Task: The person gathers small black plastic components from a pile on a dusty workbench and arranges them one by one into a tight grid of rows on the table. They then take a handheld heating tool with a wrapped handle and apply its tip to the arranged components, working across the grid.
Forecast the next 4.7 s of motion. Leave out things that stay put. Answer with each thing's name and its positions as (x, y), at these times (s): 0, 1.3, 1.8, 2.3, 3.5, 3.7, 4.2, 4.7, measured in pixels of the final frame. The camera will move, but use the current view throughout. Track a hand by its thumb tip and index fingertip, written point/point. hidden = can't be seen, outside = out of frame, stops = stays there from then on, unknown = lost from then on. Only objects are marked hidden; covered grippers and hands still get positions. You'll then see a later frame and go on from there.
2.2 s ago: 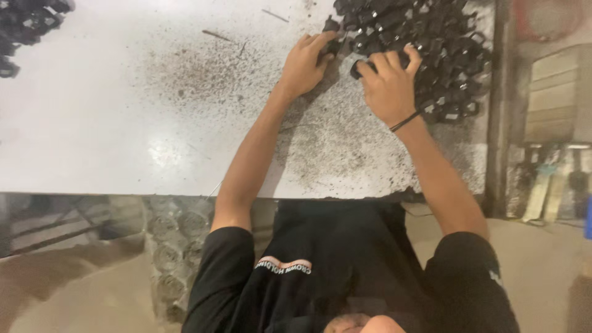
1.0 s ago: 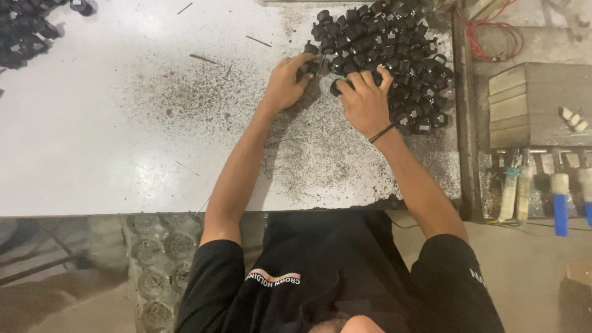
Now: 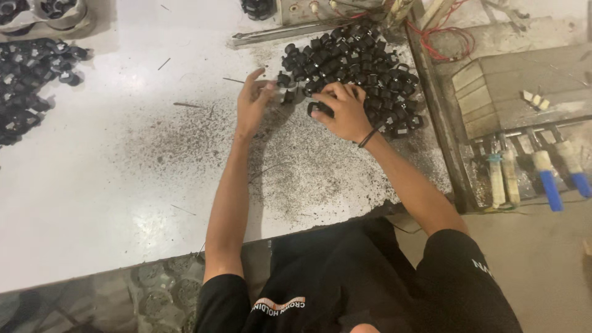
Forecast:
left hand: (271, 84)/(264, 69) (284, 103)/(283, 82) (283, 103)/(283, 81) (283, 102)/(284, 82) (282, 95)/(284, 80) (276, 96)/(283, 81) (281, 96)/(283, 85) (283, 96)/(281, 82)

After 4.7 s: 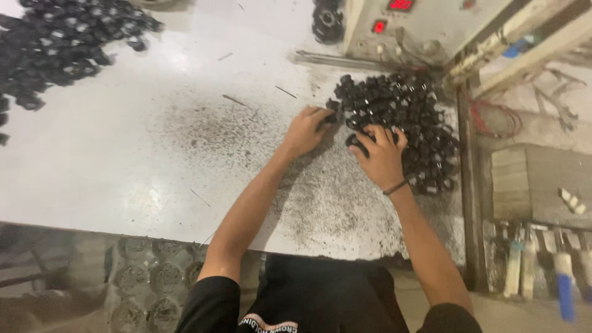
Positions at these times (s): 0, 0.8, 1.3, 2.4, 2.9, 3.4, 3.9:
right hand: (350, 149)/(357, 137) (352, 153)/(359, 140) (354, 153)/(360, 140) (356, 155)/(361, 145) (357, 155)/(361, 145) (362, 159)/(363, 147) (365, 159)/(366, 146)

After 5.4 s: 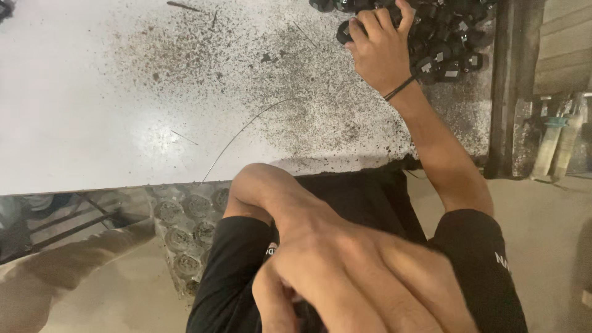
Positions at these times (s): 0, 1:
left hand: (305, 227)/(312, 207) (411, 224)/(384, 195)

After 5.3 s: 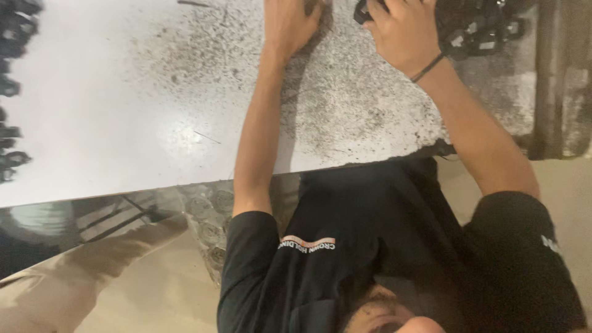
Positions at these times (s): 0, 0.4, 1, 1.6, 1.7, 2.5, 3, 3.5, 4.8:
right hand: (379, 30)/(379, 13) (379, 25)/(380, 5) (374, 22)/(380, 1) (376, 31)/(380, 9) (378, 30)/(382, 8) (386, 52)/(391, 32) (392, 18)/outside stops

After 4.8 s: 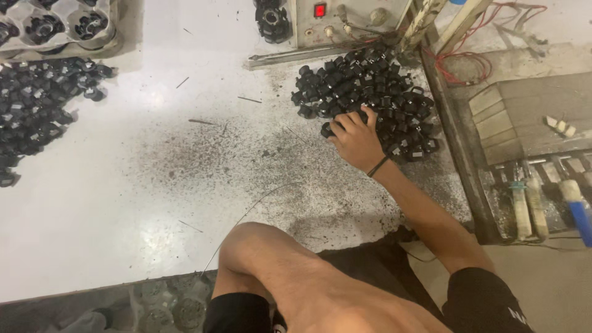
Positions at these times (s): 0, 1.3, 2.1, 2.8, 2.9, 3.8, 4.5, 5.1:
small black plastic component: (306, 112) (306, 112) (306, 112) (306, 112) (306, 112) (306, 112) (301, 107) (291, 120)
small black plastic component: (328, 130) (328, 130) (328, 130) (328, 130) (328, 130) (328, 130) (340, 118) (300, 128)
right hand: (331, 140)/(333, 127) (329, 139)/(331, 128) (330, 140)/(328, 126) (333, 136)/(325, 127) (332, 136)/(325, 127) (330, 135)/(325, 126) (336, 130)/(333, 118) (304, 139)/(301, 113)

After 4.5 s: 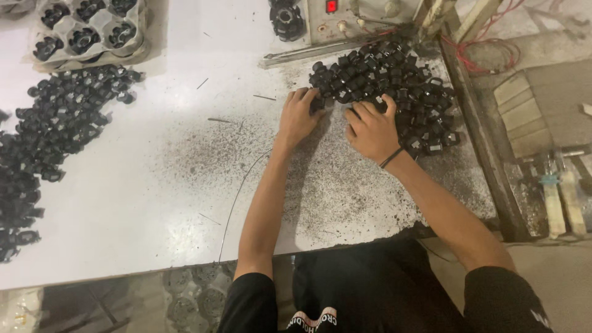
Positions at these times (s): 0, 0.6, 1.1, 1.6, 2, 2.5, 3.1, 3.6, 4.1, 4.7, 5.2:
small black plastic component: (316, 104) (306, 117) (317, 123) (316, 127) (324, 127) (322, 129) (319, 119) (316, 115) (313, 117) (311, 113) (307, 114)
small black plastic component: (352, 114) (313, 125) (332, 139) (312, 133) (314, 132) (316, 132) (319, 131) (313, 125) (309, 124) stops
small black plastic component: hidden hidden hidden hidden (339, 135) (327, 146) (329, 146) (320, 133) (317, 135) stops
small black plastic component: hidden hidden hidden hidden hidden (351, 130) (342, 151) (331, 162) (317, 144) stops
small black plastic component: hidden hidden hidden hidden hidden hidden hidden (349, 135) (349, 135) (345, 150) (319, 154)
left hand: (323, 114)/(318, 89) (307, 121)/(312, 107) (315, 129)/(321, 117) (317, 129)/(326, 116) (322, 137)/(329, 120) (323, 137)/(331, 120) (314, 149)/(333, 121) (314, 139)/(323, 121) (313, 134)/(322, 120) (313, 150)/(322, 122) (316, 153)/(324, 114)
right hand: (351, 126)/(348, 113) (319, 136)/(315, 110) (331, 147)/(336, 135) (329, 135)/(335, 131) (347, 137)/(348, 135) (333, 149)/(342, 145) (351, 138)/(344, 126) (325, 164)/(323, 158) (321, 152)/(327, 152) (338, 161)/(340, 146) (338, 135)/(342, 126)

